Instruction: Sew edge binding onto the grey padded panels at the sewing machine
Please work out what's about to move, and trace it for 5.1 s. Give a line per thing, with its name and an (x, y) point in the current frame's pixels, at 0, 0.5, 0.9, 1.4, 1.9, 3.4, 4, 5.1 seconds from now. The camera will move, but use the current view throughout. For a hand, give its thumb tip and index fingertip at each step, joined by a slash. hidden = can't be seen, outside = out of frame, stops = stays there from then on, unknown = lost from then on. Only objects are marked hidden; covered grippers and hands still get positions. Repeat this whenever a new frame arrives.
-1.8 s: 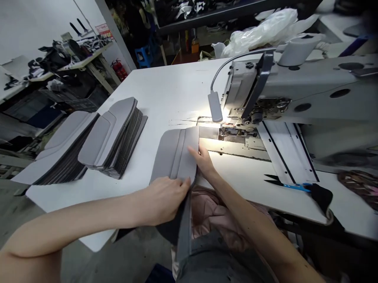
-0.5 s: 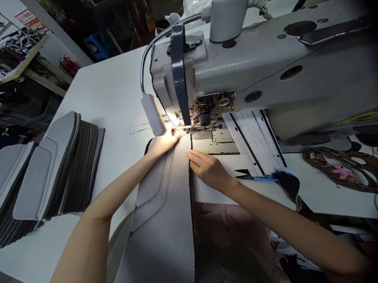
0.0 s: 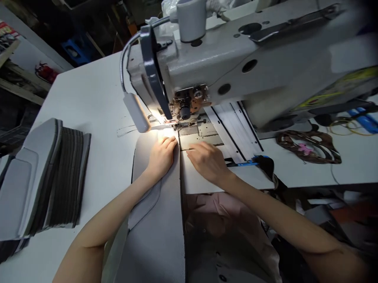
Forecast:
long grey padded panel: (157, 212) (155, 207) (156, 205) (155, 210) (153, 206) (155, 175) (151, 156) (147, 142)
black-backed padded panel: (135, 155) (134, 164) (134, 164) (134, 164) (133, 165) (132, 163) hidden hidden
white binding strip with black edge: hidden (230, 113) (252, 176) (188, 200) (180, 194) (178, 159) (178, 147) (176, 134)
left hand: (170, 146)/(179, 142) (169, 146)/(178, 142) (167, 143)/(170, 140) (173, 148)/(179, 145) (175, 149)/(179, 147) (176, 144)/(181, 143) (177, 146)/(180, 144) (176, 139)/(177, 144)
right hand: (194, 150)/(191, 152) (227, 123)/(224, 126) (197, 159)/(194, 158) (182, 167)/(174, 168) (182, 181)/(176, 156) (182, 181)/(180, 160) (181, 175)/(181, 155) (181, 152)/(187, 128)

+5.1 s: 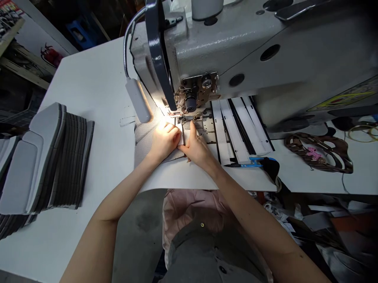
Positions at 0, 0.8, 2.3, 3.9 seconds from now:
long grey padded panel: (149, 134) (150, 131) (146, 116) hidden
left hand: (178, 133)/(179, 138) (176, 148)/(184, 146) (174, 125)/(177, 126) unknown
right hand: (182, 147)/(191, 123) (185, 149)/(185, 141) (187, 140)/(179, 134) unknown

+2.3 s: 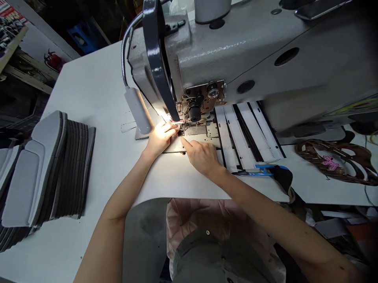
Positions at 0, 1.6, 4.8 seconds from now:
short grey padded panel: (32, 169) hidden (161, 207)

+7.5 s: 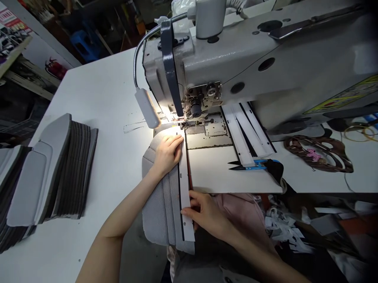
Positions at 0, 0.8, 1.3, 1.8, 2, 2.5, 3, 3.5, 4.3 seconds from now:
short grey padded panel: (164, 193) (165, 189) (163, 175) (163, 170) (163, 165) (161, 154) (160, 144) (162, 143) (163, 139)
white binding strip with black edge: (185, 187) (185, 180) (187, 171) (186, 166) (185, 163) (183, 152) (183, 143) (183, 142) (183, 140)
left hand: (179, 146)/(185, 140) (180, 139)/(185, 137) (183, 171)/(192, 159) (183, 166)/(192, 154) (182, 164)/(191, 153) (181, 161)/(190, 151) (181, 157)/(189, 148) (184, 162)/(189, 156) (179, 167)/(189, 164)
right hand: (178, 209)/(180, 205) (191, 208)/(191, 211) (196, 211)/(192, 189) (195, 200)/(187, 179) (192, 194)/(186, 175) (189, 182)/(185, 164) (186, 185)/(183, 164) (191, 179)/(185, 178) (193, 173)/(190, 176)

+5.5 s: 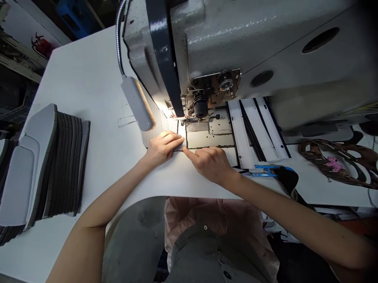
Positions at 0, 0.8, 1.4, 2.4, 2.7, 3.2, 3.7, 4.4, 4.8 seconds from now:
black-backed padded panel: hidden hidden hidden hidden hidden (149, 251) (140, 217) (98, 195) (122, 162)
short grey padded panel: (161, 122) (155, 114) (154, 113) (135, 108) (128, 137) outside (159, 212) hidden hidden
white binding strip with black edge: (182, 127) hidden hidden (161, 112) (142, 128) hidden hidden hidden hidden
long grey padded panel: hidden hidden hidden hidden outside outside outside (145, 233) (157, 221)
left hand: (175, 143)/(185, 140) (175, 130)/(181, 130) (175, 125)/(179, 126) (152, 133)/(161, 126) (143, 170)/(151, 157) unknown
right hand: (197, 154)/(184, 150) (195, 137)/(183, 130) (222, 122)/(215, 113) (215, 118)/(217, 112) (211, 120)/(216, 111) (168, 182)/(168, 163) (130, 186)/(119, 155) (139, 178)/(147, 170) (165, 164)/(167, 168)

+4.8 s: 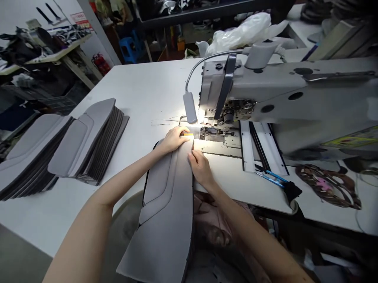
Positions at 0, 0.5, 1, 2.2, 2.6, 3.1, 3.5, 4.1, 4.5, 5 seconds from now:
black-backed padded panel: (155, 147) (162, 140) (170, 133) (168, 144) (168, 145) (168, 147) (168, 149) (162, 150) (163, 148) (165, 146)
long grey padded panel: (165, 208) (167, 199) (172, 192) (170, 193) (171, 194) (172, 191) (172, 187) (173, 188) (174, 192) (175, 191)
white binding strip with black edge: hidden hidden hidden hidden hidden hidden (260, 134) (250, 134) (263, 148) (210, 191)
left hand: (188, 138)/(189, 135) (195, 137)/(192, 137) (203, 133)/(196, 131) (198, 140)/(204, 138) (198, 146)/(208, 143) (201, 145)/(208, 142) (202, 144)/(208, 142) (200, 146)/(206, 143) (199, 144)/(204, 141) (202, 141)/(206, 141)
right hand: (189, 155)/(188, 160) (200, 160)/(192, 161) (208, 153)/(202, 157) (208, 153)/(204, 157) (208, 154)/(207, 162) (208, 157)/(207, 165) (247, 146)/(250, 143) (247, 143)/(249, 144) (226, 147)/(222, 152) (209, 155)/(202, 156)

